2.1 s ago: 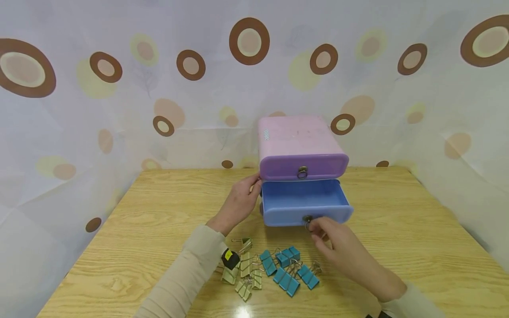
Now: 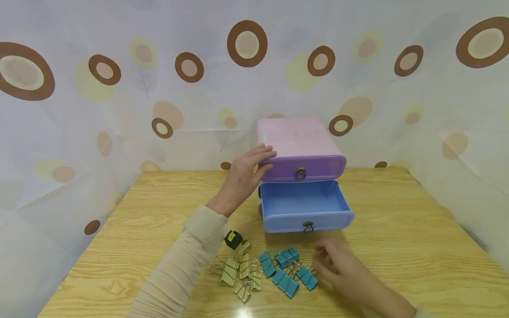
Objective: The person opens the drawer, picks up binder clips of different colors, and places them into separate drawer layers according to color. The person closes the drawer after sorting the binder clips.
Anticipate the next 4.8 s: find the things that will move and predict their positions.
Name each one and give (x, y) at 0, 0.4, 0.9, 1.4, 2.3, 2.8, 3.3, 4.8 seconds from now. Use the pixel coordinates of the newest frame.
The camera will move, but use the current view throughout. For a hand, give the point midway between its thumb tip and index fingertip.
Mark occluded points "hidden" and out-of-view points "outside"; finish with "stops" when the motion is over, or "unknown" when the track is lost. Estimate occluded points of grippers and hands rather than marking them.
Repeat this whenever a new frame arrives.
teal binder clip: (307, 277) (306, 276) (309, 276) (313, 271) (312, 223) (296, 199) (287, 208) (286, 213)
right hand: (315, 253) (310, 272) (316, 271) (315, 263) (318, 217) (300, 195) (292, 203) (306, 222)

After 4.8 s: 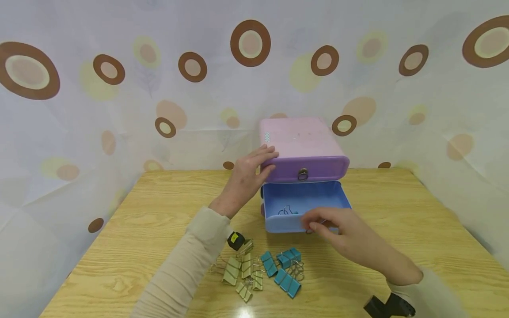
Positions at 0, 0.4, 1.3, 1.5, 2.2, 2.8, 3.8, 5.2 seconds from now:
bunch of teal binder clips: (289, 257) (289, 257) (291, 260) (291, 259) (303, 257) (309, 255) (307, 217) (309, 205)
right hand: (308, 222) (298, 246) (299, 251) (299, 252) (311, 250) (318, 249) (321, 215) (320, 198)

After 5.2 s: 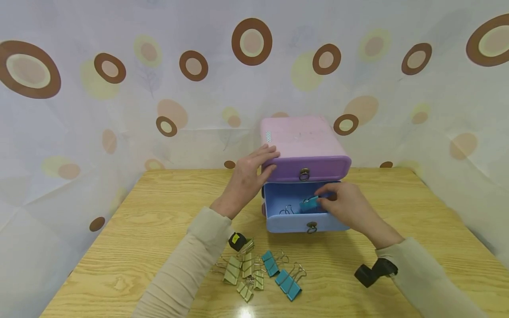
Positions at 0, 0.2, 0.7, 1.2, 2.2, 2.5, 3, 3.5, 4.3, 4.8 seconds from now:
right hand: (321, 197) (320, 200) (319, 200) (323, 197) (317, 246) (307, 255) (297, 272) stops

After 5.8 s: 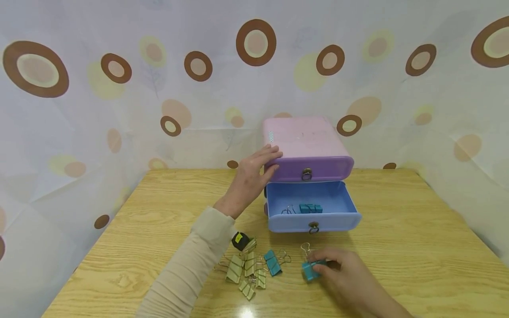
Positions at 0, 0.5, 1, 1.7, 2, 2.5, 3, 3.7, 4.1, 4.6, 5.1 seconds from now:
wide teal binder clips: (313, 269) (319, 260) (325, 237) (334, 204) (336, 201) (337, 206) (331, 210) stops
right hand: (312, 259) (317, 252) (325, 231) (335, 195) (336, 193) (336, 199) (333, 204) (336, 201) (336, 202) (317, 223) (297, 243)

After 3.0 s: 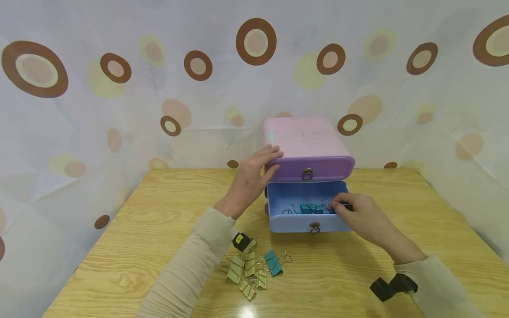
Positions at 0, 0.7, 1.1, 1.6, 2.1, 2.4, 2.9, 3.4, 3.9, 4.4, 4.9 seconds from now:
teal binder clip: (274, 262) (274, 262) (274, 262) (274, 262) (274, 262) (274, 262) (274, 262) (273, 262) (277, 263) (280, 261) (286, 258)
right hand: (334, 204) (337, 201) (337, 202) (318, 223) (297, 243) (289, 247) (281, 246) (279, 252) (282, 254) (283, 249) (286, 247)

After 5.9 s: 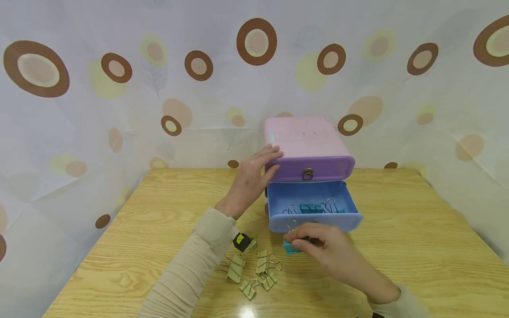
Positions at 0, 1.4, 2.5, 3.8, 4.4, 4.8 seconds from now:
bunch of teal binder clips: (312, 208) (312, 208) (312, 208) (312, 208) (316, 205) (311, 197)
wide teal binder clips: (336, 210) (336, 210) (336, 210) (336, 210) (333, 207) (327, 196)
teal binder clip: (292, 246) (295, 204) (291, 211) (297, 209) (295, 206) (292, 197)
left hand: (286, 161) (287, 160) (286, 160) (288, 185) (288, 190) (286, 186)
right hand: (293, 239) (297, 199) (294, 205) (343, 194) (341, 190) (339, 187)

